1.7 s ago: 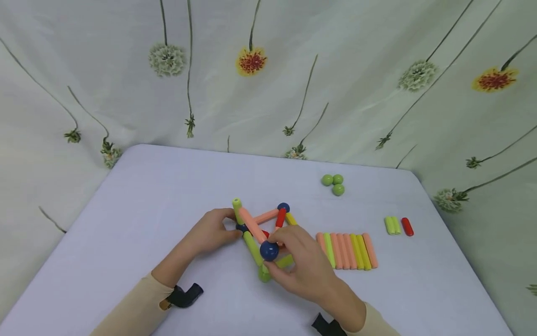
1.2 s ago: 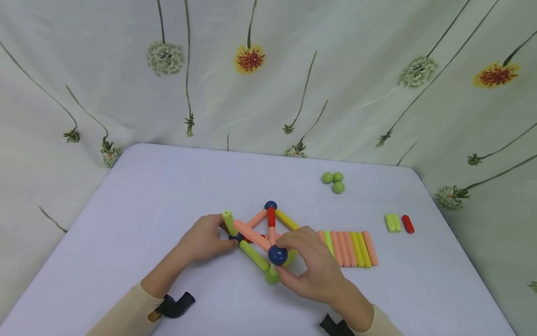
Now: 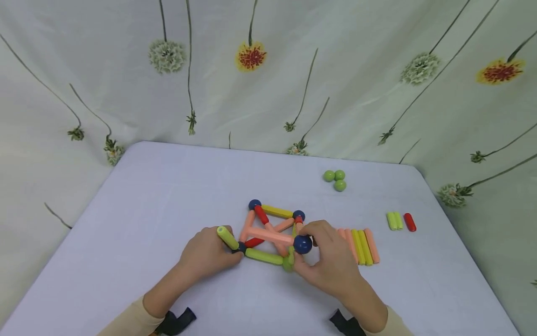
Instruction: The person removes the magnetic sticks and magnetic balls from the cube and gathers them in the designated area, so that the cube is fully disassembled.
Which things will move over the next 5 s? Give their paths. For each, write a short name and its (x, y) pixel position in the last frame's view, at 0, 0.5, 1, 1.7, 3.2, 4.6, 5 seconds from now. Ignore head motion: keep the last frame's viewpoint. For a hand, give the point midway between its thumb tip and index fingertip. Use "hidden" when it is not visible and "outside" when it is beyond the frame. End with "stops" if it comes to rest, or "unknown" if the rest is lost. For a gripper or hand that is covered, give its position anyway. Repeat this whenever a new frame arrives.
magnetic stick-and-ball cube frame: (270, 235) (260, 222) stops
blue magnetic ball: (303, 244) (322, 232) (315, 229) (299, 224) (300, 218) (315, 210) (342, 195)
long pink magnetic stick: (271, 236) (297, 226) (285, 225) (279, 225) (275, 226) (274, 223) (274, 221)
long pink magnetic stick: (300, 228) (304, 218) (302, 217) hidden hidden (309, 234) (309, 234)
long lime green magnetic stick: (292, 257) (300, 241) (298, 240) (289, 237) (290, 235) (287, 230) (287, 230)
long lime green magnetic stick: (228, 238) (220, 232) (216, 226) stops
short red magnetic stick: (299, 220) (291, 208) stops
short red magnetic stick: (261, 215) (249, 206) (247, 200) stops
long pink magnetic stick: (275, 239) (267, 227) (274, 229) stops
left hand: (224, 253) (217, 246) (207, 248) (273, 224) (268, 225) stops
right hand: (289, 243) (307, 231) (300, 229) (284, 224) (288, 217) (303, 208) (329, 195)

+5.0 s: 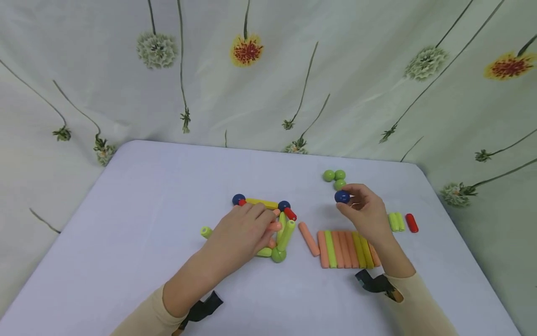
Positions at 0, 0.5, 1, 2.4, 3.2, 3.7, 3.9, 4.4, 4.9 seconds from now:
blue magnetic ball: (342, 197) (361, 193) (356, 184) (352, 183) stops
right hand: (329, 197) (348, 191) (344, 183) stops

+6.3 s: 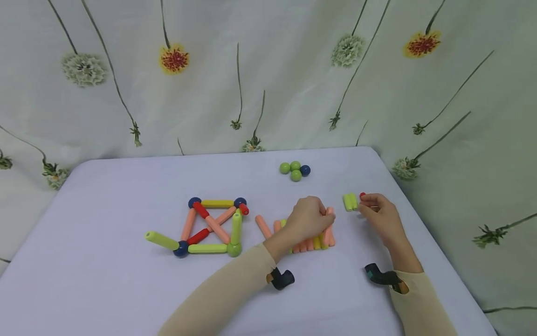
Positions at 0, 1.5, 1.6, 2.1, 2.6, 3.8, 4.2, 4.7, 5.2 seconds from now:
long lime green magnetic stick: (237, 227) (237, 227) (237, 227) (229, 228) (230, 226) (340, 219) (335, 229) (328, 230) (328, 230)
left hand: (316, 219) (258, 234) (241, 231) (216, 241) (223, 249) (225, 241) (222, 242) (210, 259) (159, 256)
right hand: (350, 201) (310, 210) (297, 211) (228, 223) (224, 228) (330, 214) (327, 225) (260, 219) (163, 246)

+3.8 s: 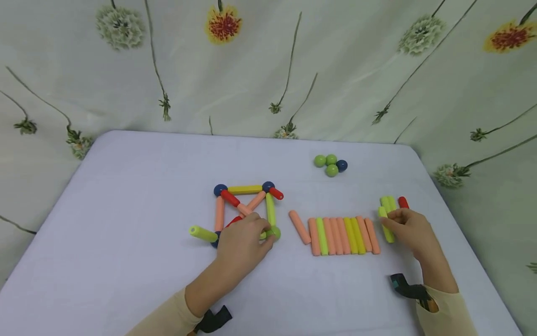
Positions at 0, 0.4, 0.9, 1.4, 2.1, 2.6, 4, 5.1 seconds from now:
long lime green magnetic stick: (386, 225) (379, 235) stops
long lime green magnetic stick: (204, 234) (204, 234) (204, 234) (204, 234) (219, 223) (299, 200) hidden (384, 237)
left hand: (261, 237) (258, 238) (247, 255) (192, 247) (208, 240) (207, 241) (208, 241) (204, 252)
right hand: (371, 218) (367, 229) (302, 218) (202, 239) (206, 227) (285, 194) (325, 217) (291, 235)

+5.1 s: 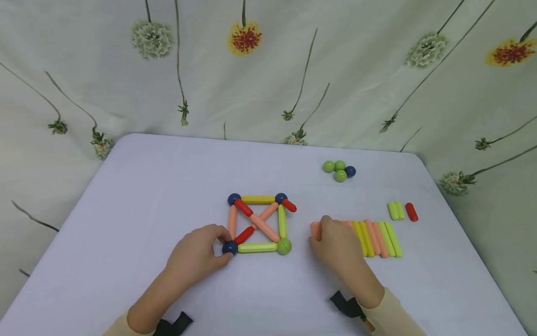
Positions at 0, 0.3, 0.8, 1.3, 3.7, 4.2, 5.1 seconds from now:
short red magnetic stick: (289, 205) (289, 205) (295, 206) (297, 203) (411, 210) stops
left hand: (221, 250) (231, 239) (275, 215) (276, 214) (223, 219) (226, 226) (225, 230)
right hand: (304, 235) (283, 209) (280, 208) (285, 202) (402, 201) (279, 208) (243, 209)

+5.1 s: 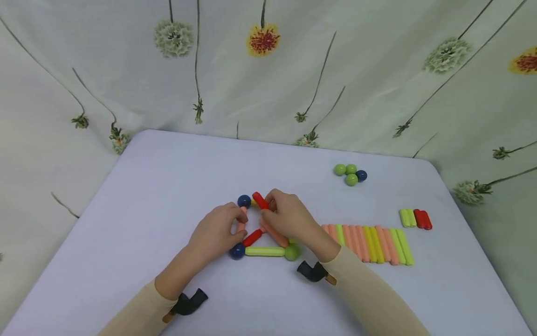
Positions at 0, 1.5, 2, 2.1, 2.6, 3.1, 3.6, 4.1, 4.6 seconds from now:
short red magnetic stick: (260, 201) (441, 218) stops
long pink magnetic stick: (275, 233) (275, 232) (275, 232) (275, 232) (275, 232) (274, 232) (283, 227) (345, 210) (421, 232)
right hand: (255, 209) (431, 223) unknown

